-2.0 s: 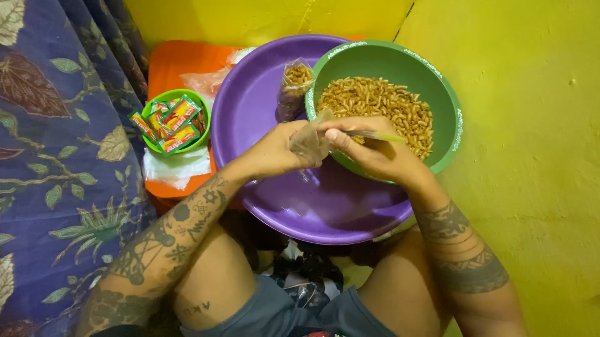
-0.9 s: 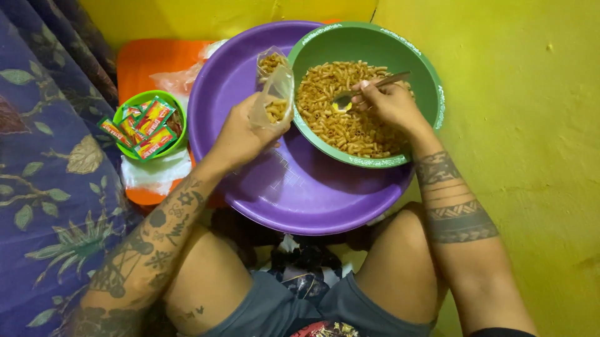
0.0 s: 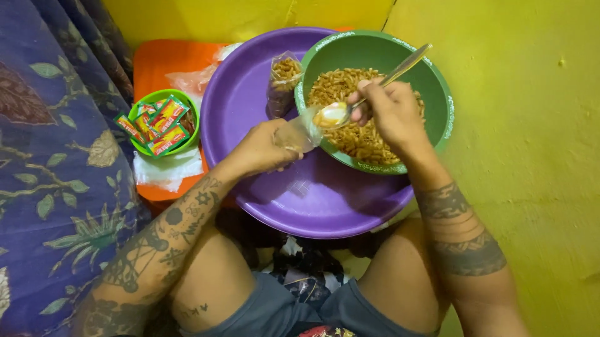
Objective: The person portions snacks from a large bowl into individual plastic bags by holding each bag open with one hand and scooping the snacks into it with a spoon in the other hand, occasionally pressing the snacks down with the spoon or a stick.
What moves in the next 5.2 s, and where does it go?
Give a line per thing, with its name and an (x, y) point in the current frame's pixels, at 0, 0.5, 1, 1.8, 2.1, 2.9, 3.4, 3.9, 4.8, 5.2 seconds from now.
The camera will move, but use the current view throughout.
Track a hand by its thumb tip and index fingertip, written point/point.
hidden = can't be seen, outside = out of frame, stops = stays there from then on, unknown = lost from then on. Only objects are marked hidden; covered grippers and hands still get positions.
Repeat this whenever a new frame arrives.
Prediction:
metal spoon: (373, 91) (341, 124) (348, 120) (326, 128) (335, 129) (337, 128) (322, 139) (372, 94) (393, 94) (390, 90)
clear plastic snack bag: (299, 138) (298, 144) (295, 141) (292, 137) (293, 139) (296, 144) (296, 151) (293, 145) (293, 153) (291, 148)
left hand: (295, 156)/(295, 142) (302, 166)/(306, 145) (303, 156)/(301, 138) (305, 154)/(304, 129) (304, 156)/(302, 134) (299, 161)/(302, 140) (299, 169)/(305, 142) (291, 163)/(296, 144) (291, 167)/(295, 148) (291, 163)/(289, 148)
right hand: (362, 83)/(350, 98) (315, 122)/(301, 124) (322, 124)/(307, 123) (308, 131)/(299, 131) (310, 135)/(297, 132) (310, 132)/(298, 131) (305, 145)/(301, 156) (349, 90)/(335, 89) (379, 96)/(376, 111) (382, 87)/(375, 98)

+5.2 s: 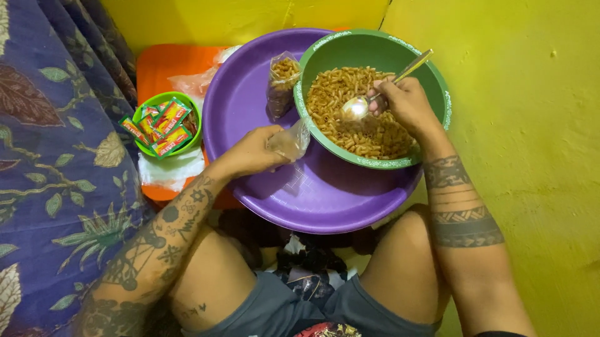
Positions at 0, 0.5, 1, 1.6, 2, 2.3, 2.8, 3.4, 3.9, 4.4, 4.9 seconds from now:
metal spoon: (387, 86) (355, 93) (325, 123) (326, 125) (333, 121) (322, 128) (324, 127) (336, 118) stops
clear plastic snack bag: (290, 146) (296, 145) (296, 147) (292, 139) (292, 140) (294, 141) (293, 138) stops
left hand: (291, 161)/(288, 146) (296, 162)/(294, 150) (296, 165)/(302, 150) (299, 153)/(299, 137) (300, 153)/(297, 138) (302, 156)/(298, 140) (299, 154)/(296, 137) (300, 150)/(293, 134) (301, 149)/(296, 133) (303, 153)/(298, 134) (301, 154)/(297, 135)
right hand: (380, 84)/(373, 95) (340, 92)/(335, 105) (301, 126)/(292, 132) (303, 126)/(290, 122) (308, 123)/(294, 121) (304, 134)/(291, 126) (308, 135)/(296, 127) (310, 121)/(296, 117) (315, 121)/(301, 117) (317, 126)/(304, 122) (313, 122)/(300, 121)

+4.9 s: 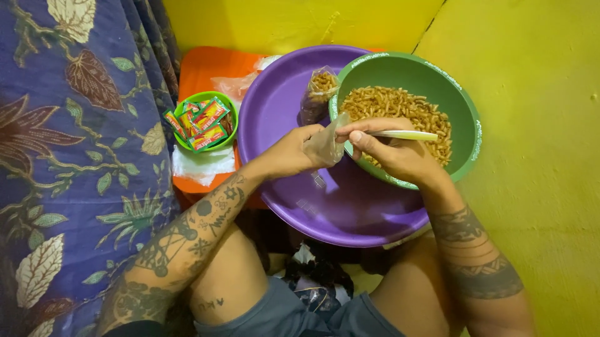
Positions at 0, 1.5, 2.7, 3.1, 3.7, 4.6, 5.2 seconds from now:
metal spoon: (378, 134) (370, 136) (375, 133) (391, 129) (413, 110) (421, 98) (363, 130)
left hand: (332, 164)/(329, 145) (338, 167)/(336, 149) (341, 170)/(341, 147) (334, 181)/(340, 153) (321, 169)/(323, 152) (333, 174)/(331, 156) (331, 178)/(333, 160)
right hand: (351, 135)/(337, 132) (345, 142)/(333, 138) (347, 137)/(335, 137) (355, 132)/(343, 132) (408, 104)/(399, 117) (409, 91)/(396, 105) (346, 129)/(333, 127)

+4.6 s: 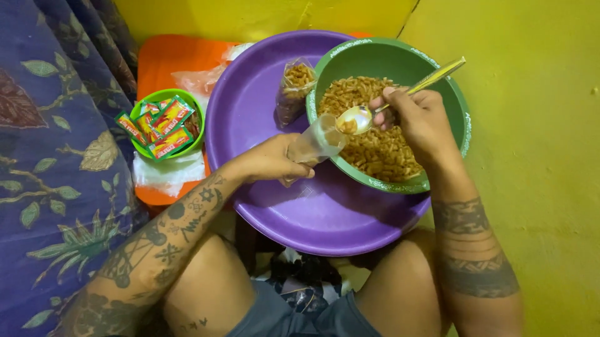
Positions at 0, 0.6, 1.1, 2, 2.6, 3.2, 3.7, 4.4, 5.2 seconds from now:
metal spoon: (401, 95) (341, 133) (341, 139) (342, 138) (352, 133) (353, 135) (351, 135) (348, 134) (387, 107)
left hand: (313, 176)/(311, 157) (312, 180)/(313, 161) (310, 176)/(309, 157) (310, 170)/(307, 153) (312, 169)/(309, 152) (313, 172)/(309, 154) (311, 172)/(309, 155) (310, 175)/(311, 154) (299, 175)/(300, 151)
right hand: (388, 88)/(376, 102) (322, 133)/(309, 131) (320, 141)/(306, 138) (323, 142)/(308, 136) (331, 134)/(315, 128) (328, 139)/(311, 131) (330, 141)/(314, 134) (330, 137)/(313, 131) (379, 104)/(371, 115)

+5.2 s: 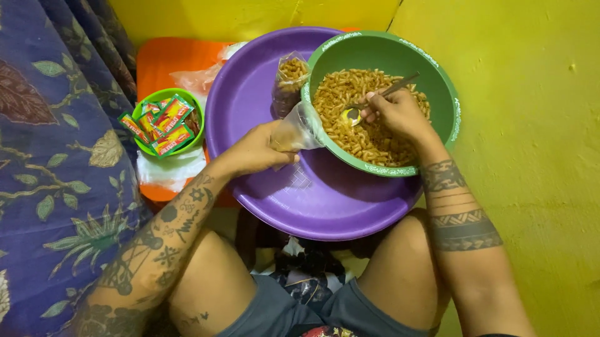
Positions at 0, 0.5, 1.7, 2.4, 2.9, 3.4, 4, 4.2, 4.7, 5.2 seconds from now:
metal spoon: (380, 96) (385, 90) (339, 119) (330, 132) (328, 132) (325, 131) (326, 131) (340, 124) (352, 117) (348, 122)
left hand: (294, 167)/(294, 144) (297, 169)/(293, 149) (305, 165)/(302, 148) (306, 161)/(302, 143) (303, 160)/(302, 141) (301, 161)/(299, 141) (300, 161)/(299, 143) (301, 159)/(298, 140) (299, 158)/(296, 137) (306, 163)/(306, 139)
right hand: (371, 94)/(364, 105) (376, 86)/(368, 98) (319, 122)/(303, 121) (312, 135)/(297, 128) (310, 135)/(295, 130) (309, 132)/(293, 127) (311, 134)/(295, 128) (319, 126)/(302, 119) (326, 114)/(306, 105) (318, 125)/(314, 115)

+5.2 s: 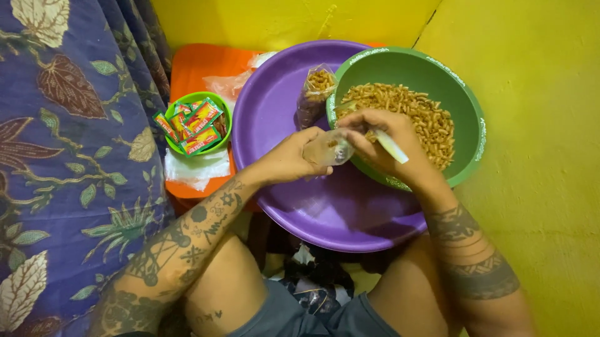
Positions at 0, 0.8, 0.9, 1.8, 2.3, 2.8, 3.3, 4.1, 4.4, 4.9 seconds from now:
metal spoon: (375, 134) (397, 127) (407, 116) (343, 127) (342, 134) (342, 137) (338, 137) (344, 133) (341, 135) (353, 127)
clear plastic snack bag: (326, 151) (310, 143) (308, 140) (306, 130) (309, 133) (302, 130) (301, 129) (306, 129) (307, 131) (313, 133)
left hand: (328, 171)/(330, 147) (305, 178)/(307, 152) (307, 179)/(310, 158) (314, 165)/(321, 131) (315, 163)/(321, 130) (321, 151)/(320, 121) (324, 152)/(319, 124) (320, 154)/(322, 125) (321, 158)/(323, 127) (331, 167)/(331, 133)
right hand: (345, 135)/(341, 125) (377, 110)/(353, 111) (417, 102)/(367, 108) (348, 126)/(337, 124) (339, 135)/(336, 137) (337, 137)/(331, 136) (335, 136)/(325, 135) (345, 132)/(332, 130) (344, 135)/(332, 135) (353, 126)/(341, 125)

